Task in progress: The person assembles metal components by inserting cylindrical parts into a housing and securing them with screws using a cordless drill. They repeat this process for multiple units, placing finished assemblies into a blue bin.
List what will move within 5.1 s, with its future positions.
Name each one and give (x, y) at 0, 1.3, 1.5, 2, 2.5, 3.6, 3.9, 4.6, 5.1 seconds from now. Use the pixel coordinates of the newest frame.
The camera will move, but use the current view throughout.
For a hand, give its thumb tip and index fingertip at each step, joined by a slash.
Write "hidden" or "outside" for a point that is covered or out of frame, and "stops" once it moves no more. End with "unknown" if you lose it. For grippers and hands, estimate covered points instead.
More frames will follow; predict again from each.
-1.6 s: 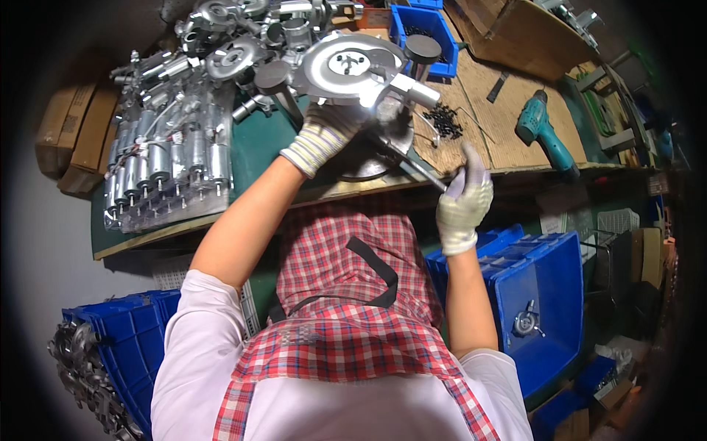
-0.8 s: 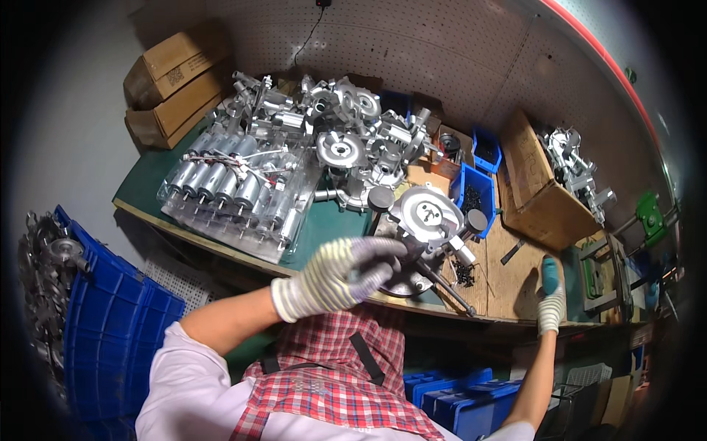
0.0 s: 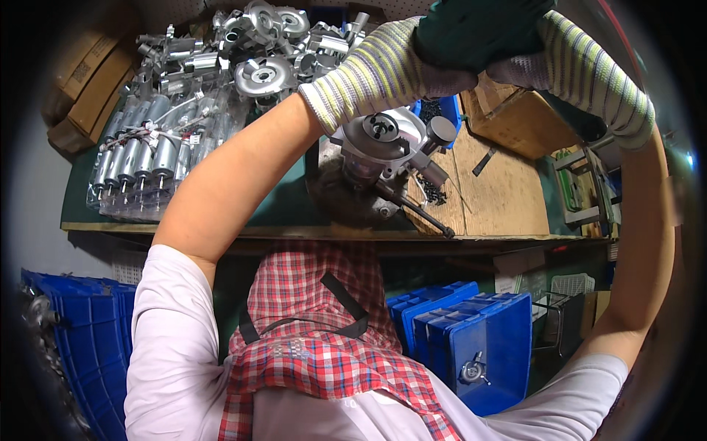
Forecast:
teal cordless drill: (477, 31) (442, 39) (422, 32) (443, 31) (453, 40) (453, 48) (479, 56) (461, 55) (455, 55)
left hand: (477, 98)/(451, 50) (464, 79)/(457, 46) (441, 70)/(433, 40) (454, 76)/(448, 38) (471, 63)/(474, 40) (479, 87)/(475, 44) (478, 93)/(479, 48) (478, 104)/(484, 81) (494, 47)/(489, 18)
right hand: (491, 67)/(485, 37) (472, 31)/(476, 9) (451, 10)/outside (450, 9)/(453, 3) outside/(476, 1) (533, 74)/(538, 45) (533, 60)/(528, 32) (519, 67)/(522, 55) (509, 26)/(498, 15)

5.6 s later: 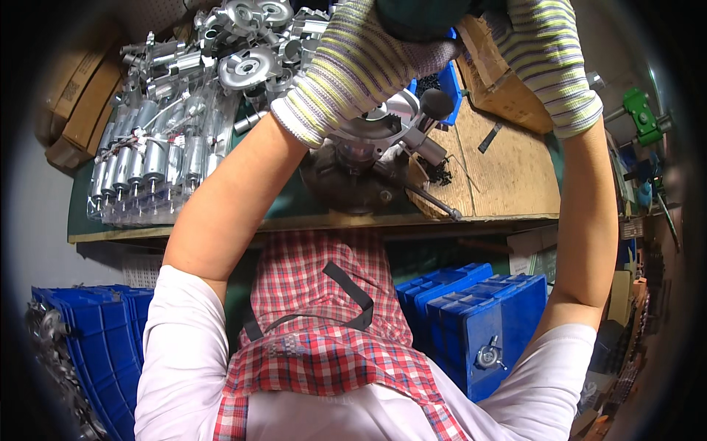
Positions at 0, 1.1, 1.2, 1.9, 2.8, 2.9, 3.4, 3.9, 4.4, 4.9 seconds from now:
teal cordless drill: (429, 18) (439, 21) (437, 22) (415, 31) (430, 22) (434, 24) (414, 27) (426, 26) (517, 130) (538, 169)
metal fixture lever: (426, 196) (426, 196) (426, 196) (426, 196) (426, 196) (426, 196) (426, 196) (426, 196) (426, 196) (402, 190)
left hand: (446, 43)/(442, 1) (456, 85)/(464, 52) (458, 85)/(462, 47) (453, 75)/(456, 44) (454, 70)/(454, 23) (462, 73)/(461, 23) (452, 65)/(456, 42) (433, 78)/(417, 53) (410, 23)/outside (454, 241)/(464, 225)
right hand: outside (491, 1)/outside outside (507, 6)/outside (493, 23)/(497, 2) (505, 19)/outside (507, 12)/outside (493, 12)/outside (564, 68)/(560, 36) (540, 181)/(551, 159)

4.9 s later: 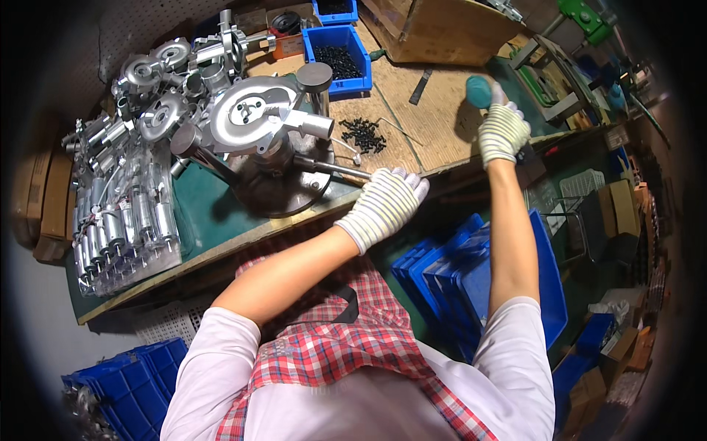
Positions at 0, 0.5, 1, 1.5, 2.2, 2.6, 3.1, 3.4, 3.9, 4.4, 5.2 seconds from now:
teal cordless drill: (486, 101) (461, 109) (461, 109) (466, 116) stops
round metal housing with motor: (254, 115) (254, 115) (254, 115) (243, 119) (482, 248) (480, 285) (498, 298) (498, 311) hidden hidden hidden
metal fixture lever: (345, 171) (335, 193) (271, 222) (235, 219) stops
silver cylindrical motor: hidden hidden hidden hidden hidden hidden hidden hidden hidden (101, 207) (177, 312)
left hand: (414, 204)/(419, 184) (411, 233)/(404, 227) (314, 281)/(315, 269) (282, 155)/(267, 143) (412, 298)/(422, 254) (216, 234)/(214, 207) (163, 241)/(160, 219) (173, 251)/(166, 232) (110, 219)/(89, 213) (137, 219)/(114, 200) (153, 292)/(119, 209)
right hand: (492, 113)/(496, 86) (472, 121)/(471, 97) (466, 126)/(469, 96) (252, 153)/(245, 190) (458, 274)/(472, 221) (478, 287)/(486, 279) (499, 292)/(505, 291) (500, 306)/(507, 306) (527, 218)/(526, 206) (382, 229)/(370, 217) (202, 336)/(142, 254)

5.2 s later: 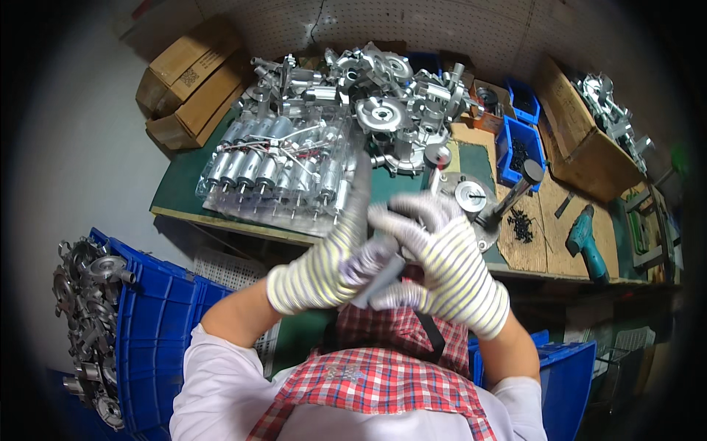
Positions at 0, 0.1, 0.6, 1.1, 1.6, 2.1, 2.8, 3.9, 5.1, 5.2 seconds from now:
silver cylindrical motor: (379, 276) (389, 290) (476, 286) (535, 302) (440, 332) (386, 324) (376, 318) hidden hidden hidden
round metal housing: hidden hidden (377, 63) (401, 130) (389, 311) (387, 311) (384, 308) (413, 317) (405, 308) (401, 302)
left hand: (390, 247)/(360, 160) (405, 249)/(379, 189) (404, 55)/(358, 42) (368, 128)/(357, 105) (371, 308)/(370, 303) (359, 316)/(367, 310) (364, 307)/(366, 302) (396, 317)/(405, 295) (394, 314)/(405, 286) (393, 306)/(406, 282)
right hand: (375, 307)/(383, 211) (386, 321)/(396, 243) (451, 314)/(497, 268) (518, 316)/(558, 294) (437, 346)/(463, 320) (404, 333)/(400, 310) (377, 344)/(389, 316) (427, 315)/(417, 310) (463, 297)/(464, 286) (481, 289)/(479, 282)

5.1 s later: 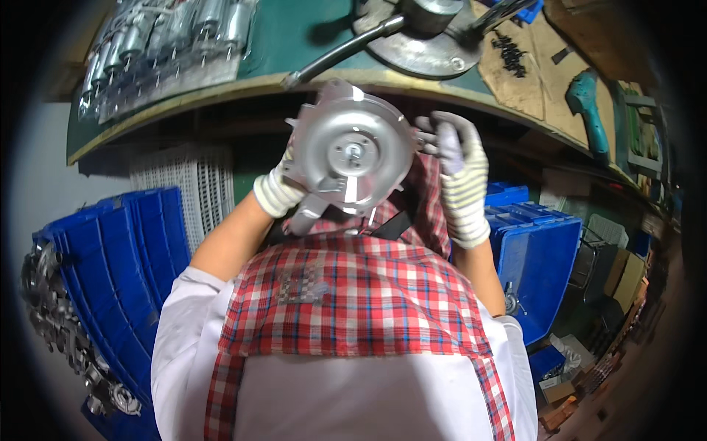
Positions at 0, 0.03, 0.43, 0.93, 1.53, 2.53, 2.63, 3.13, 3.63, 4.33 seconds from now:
round metal housing: (352, 150) (345, 142) (360, 115) (379, 115) (397, 125) (396, 113) (395, 113) (396, 128) (398, 133) (381, 113)
left hand: (337, 160)/(349, 120) (334, 149)/(349, 114) (356, 101)/(384, 81) (361, 111)/(371, 84) (372, 116)/(391, 98) (344, 108)/(367, 94) (344, 106)/(366, 91) (401, 135)/(393, 97) (407, 146)/(400, 107) (341, 108)/(363, 90)
right hand: (434, 131)/(434, 116) (460, 122)/(456, 113) (514, 70)/(522, 62) (495, 49)/(496, 43) (426, 122)/(436, 110) (502, 21)/(507, 26) (522, 23)/(523, 25) (417, 132)/(423, 121) (413, 133)/(432, 116) (496, 42)/(499, 37)

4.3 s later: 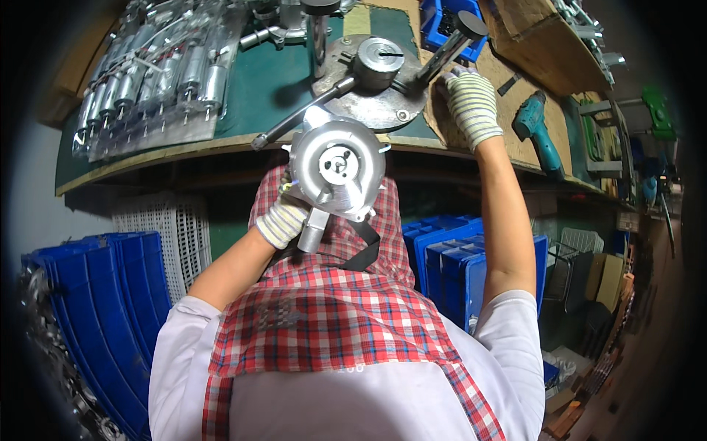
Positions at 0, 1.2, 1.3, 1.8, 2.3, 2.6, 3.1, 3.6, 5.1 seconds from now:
teal cordless drill: (536, 129) (539, 129) (537, 125) (534, 203) (399, 229) (392, 235) (398, 222) (390, 232) (387, 241)
round metal housing: (338, 166) (264, 199) (264, 200) (269, 207) (275, 209) (280, 210) stops
left hand: (303, 165)/(322, 146) (244, 169)/(278, 171) (242, 185)/(261, 181) (242, 185)/(255, 183) (249, 183)/(263, 181) (281, 219)/(271, 188) (283, 216)/(274, 189) (268, 193)/(277, 184) (276, 209)/(275, 190)
right hand: (444, 85)/(447, 79) (545, 143)/(564, 128) (536, 140)/(549, 119) (495, 232)/(498, 199) (381, 273)/(375, 252) (381, 268)/(371, 238) (382, 263)/(370, 243) (374, 267)/(364, 250) (380, 266)/(366, 250)

